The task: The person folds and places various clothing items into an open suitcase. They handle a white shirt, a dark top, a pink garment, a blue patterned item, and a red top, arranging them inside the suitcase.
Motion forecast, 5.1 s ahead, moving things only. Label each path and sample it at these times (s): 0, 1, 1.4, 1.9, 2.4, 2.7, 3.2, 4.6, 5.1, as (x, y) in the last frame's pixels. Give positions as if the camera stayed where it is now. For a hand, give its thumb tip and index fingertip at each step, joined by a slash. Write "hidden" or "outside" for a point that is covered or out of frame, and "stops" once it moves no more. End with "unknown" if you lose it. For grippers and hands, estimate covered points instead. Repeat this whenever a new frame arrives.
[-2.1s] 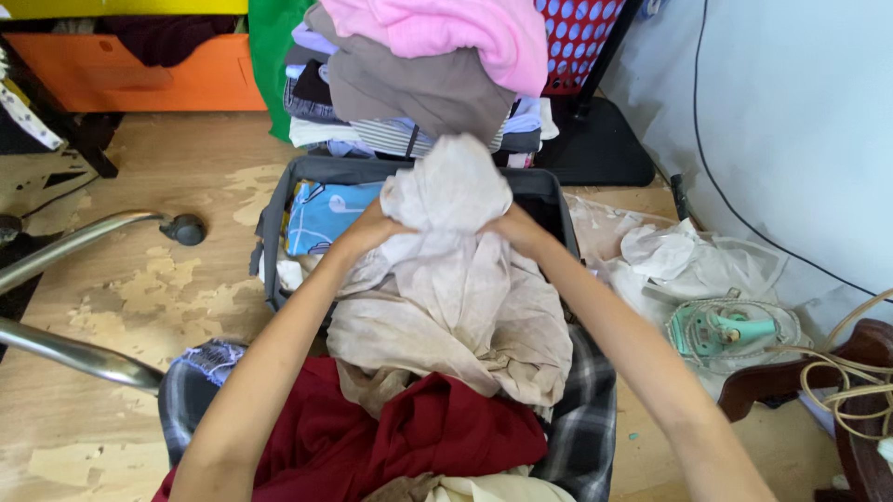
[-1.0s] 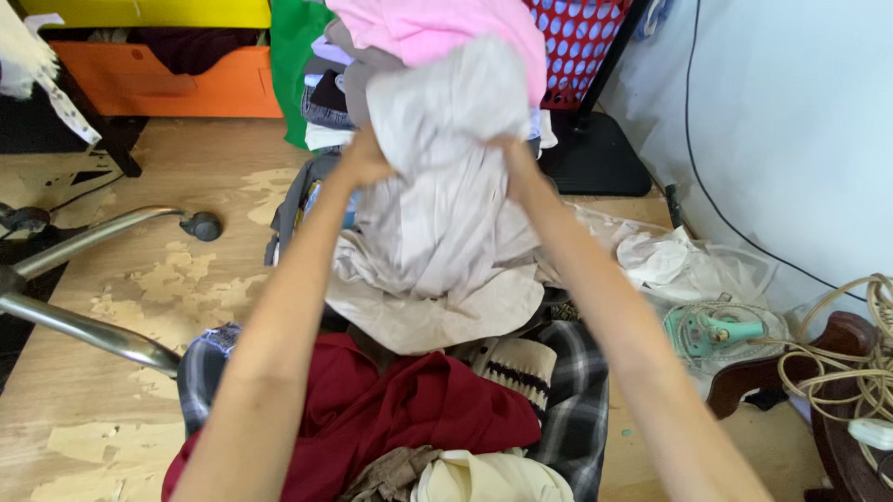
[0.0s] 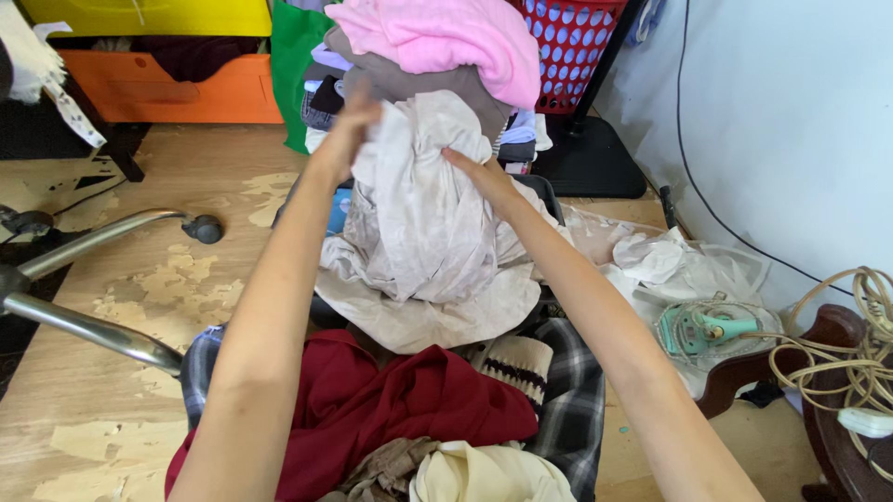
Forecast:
off-white shirt: (430, 223) (443, 125) (419, 159) (426, 191) (435, 207) (430, 218) (420, 223) (419, 230) (420, 235)
left hand: (382, 119)/(380, 88) (386, 183)/(425, 179) (365, 183)/(401, 174) (321, 150)/(345, 149) (408, 149)/(374, 114) (453, 227)/(433, 187) (396, 218)/(386, 185) (390, 191)/(385, 173) (379, 199)/(376, 187)
right hand: (450, 152)/(451, 145) outside (511, 144)/(498, 125) (535, 219)/(517, 204) (505, 228)/(486, 219) (529, 208)/(529, 211) (455, 201)/(470, 180) (433, 200)/(434, 181) (451, 199)/(452, 187)

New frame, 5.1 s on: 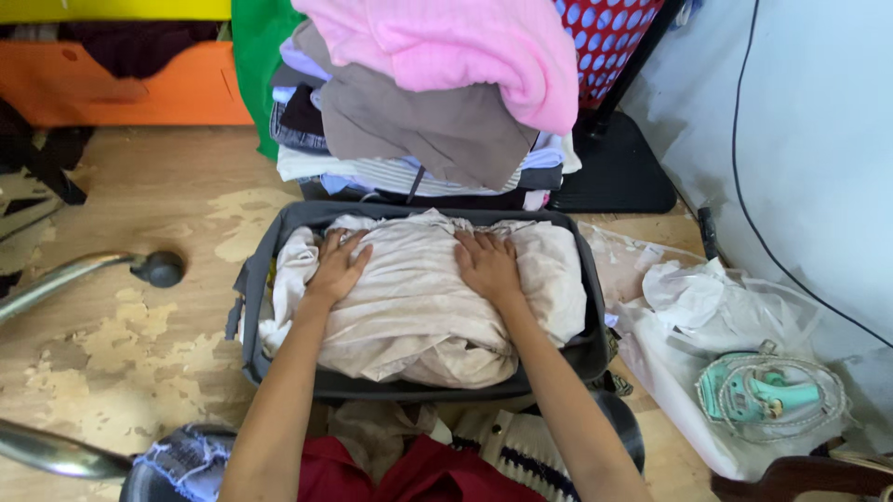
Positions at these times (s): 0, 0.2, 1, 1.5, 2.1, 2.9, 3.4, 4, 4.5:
off-white shirt: (421, 293) (421, 293) (409, 292) (420, 290) (424, 328) (430, 351) (434, 333) (428, 332) (430, 315)
left hand: (369, 250)/(366, 231) (370, 246)/(367, 228) (471, 273)/(448, 231) (377, 290)/(380, 270) (442, 407)/(446, 392) (343, 377)/(334, 371) (256, 369)/(239, 382) (384, 332)/(369, 298) (442, 376)/(429, 331)
right hand: (459, 250)/(459, 232) (458, 251)/(459, 232) (478, 211)/(469, 199) (394, 366)/(369, 331) (430, 337)/(434, 303) (547, 320)/(535, 312) (329, 377)/(325, 360) (466, 340)/(462, 314) (466, 348)/(474, 308)

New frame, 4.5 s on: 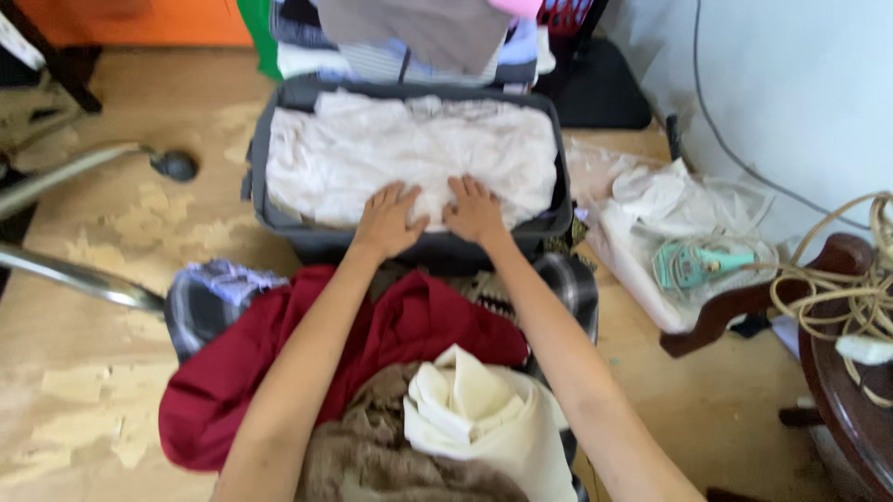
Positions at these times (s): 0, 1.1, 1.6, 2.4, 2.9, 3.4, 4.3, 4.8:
off-white shirt: (414, 160) (355, 170) stops
dark red top: (377, 342) (376, 323) (429, 217) (392, 237) (394, 234) (410, 245) (396, 247) (404, 243)
left hand: (425, 218)/(415, 185) (393, 203)/(396, 191) (376, 153)/(390, 136) (355, 209)/(332, 177) (336, 171)/(330, 158) (364, 186)/(337, 134) (335, 218)/(310, 191) (349, 179)/(332, 184)
right hand: (447, 206)/(453, 176) (454, 239)/(438, 209) outside/(573, 2) (443, 255)/(436, 175) (491, 158)/(489, 131) (532, 90)/(574, 53) (434, 204)/(439, 164) (537, 155)/(540, 140)

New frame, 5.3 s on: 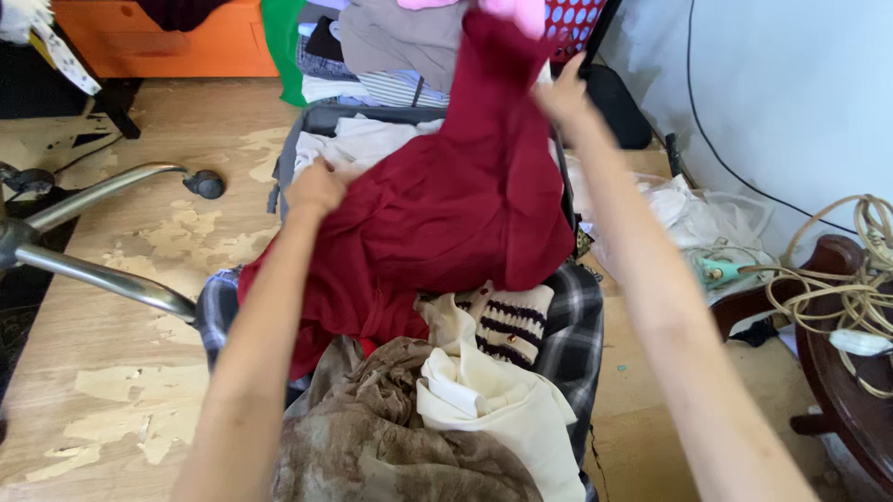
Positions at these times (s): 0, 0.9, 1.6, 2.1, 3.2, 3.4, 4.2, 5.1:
dark red top: (433, 216) (441, 216) (392, 211) (421, 173) (417, 214) (428, 224) (440, 208) (424, 195)
left hand: (357, 176)/(331, 173) (414, 151)/(400, 167) (289, 69)/(316, 78) (300, 89)/(302, 88) (269, 125)/(265, 132) (342, 161)/(331, 157) (449, 128)/(452, 138) (455, 58)/(465, 71)
right hand: (531, 87)/(584, 54) (444, 252)/(445, 265) (442, 267)/(436, 267) (577, 89)/(548, 85) (580, 170)/(592, 175) (521, 178)/(537, 163) (484, 135)/(466, 124) (450, 200)/(460, 156)

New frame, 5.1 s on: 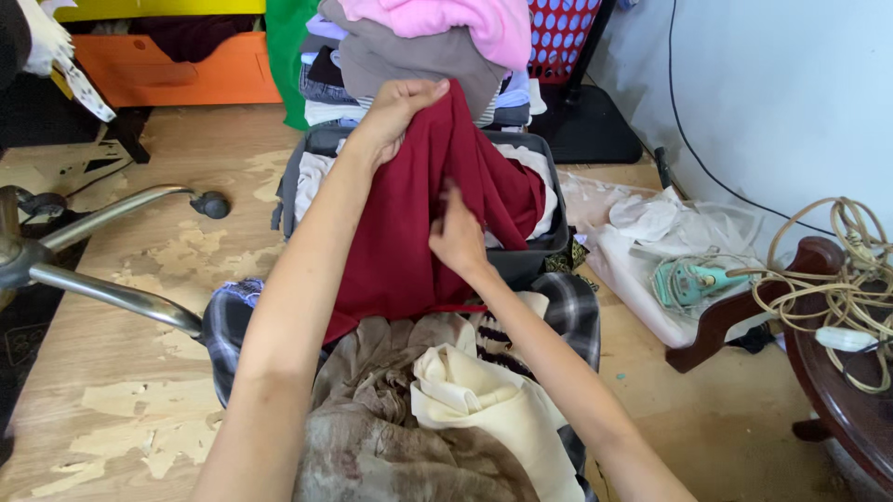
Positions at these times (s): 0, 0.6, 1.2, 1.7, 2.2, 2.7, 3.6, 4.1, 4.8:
dark red top: (416, 209) (429, 189) (393, 187) (415, 164) (427, 71) (427, 124) outside (431, 211) (421, 202)
left hand: (440, 82)/(450, 93) (436, 73)/(449, 85) (320, 47)/(333, 64) (325, 19)/(329, 30) outside outside outside (374, 257)/(378, 236) (367, 230)/(349, 208)
right hand: (441, 214)/(449, 172) (401, 226)/(405, 187) (483, 181)/(509, 158) (500, 64)/(503, 45) outside (492, 2)/outside outside (518, 244)/(512, 234) (508, 214)/(503, 210)

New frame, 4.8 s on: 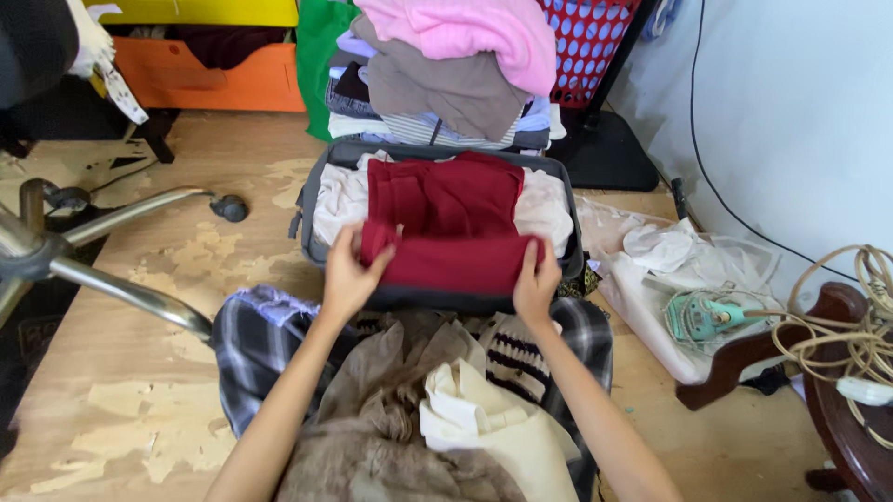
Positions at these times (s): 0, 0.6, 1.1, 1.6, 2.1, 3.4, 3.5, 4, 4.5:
dark red top: (446, 223) (440, 192) (438, 191) (441, 198) stops
left hand: (391, 247)/(376, 225) (411, 147)/(362, 136) (452, 198)/(452, 169) (453, 205)/(454, 175) (454, 207)/(455, 178) (454, 206)/(455, 177) (454, 206)/(455, 177) (453, 203)/(454, 173) (407, 188)/(367, 183)
right hand: (533, 240)/(527, 235) (499, 133)/(534, 115) (460, 188)/(467, 162) (464, 196)/(472, 170) (464, 197)/(472, 172) (464, 197)/(473, 171) (465, 197)/(473, 171) (465, 193)/(484, 165) (477, 184)/(506, 179)

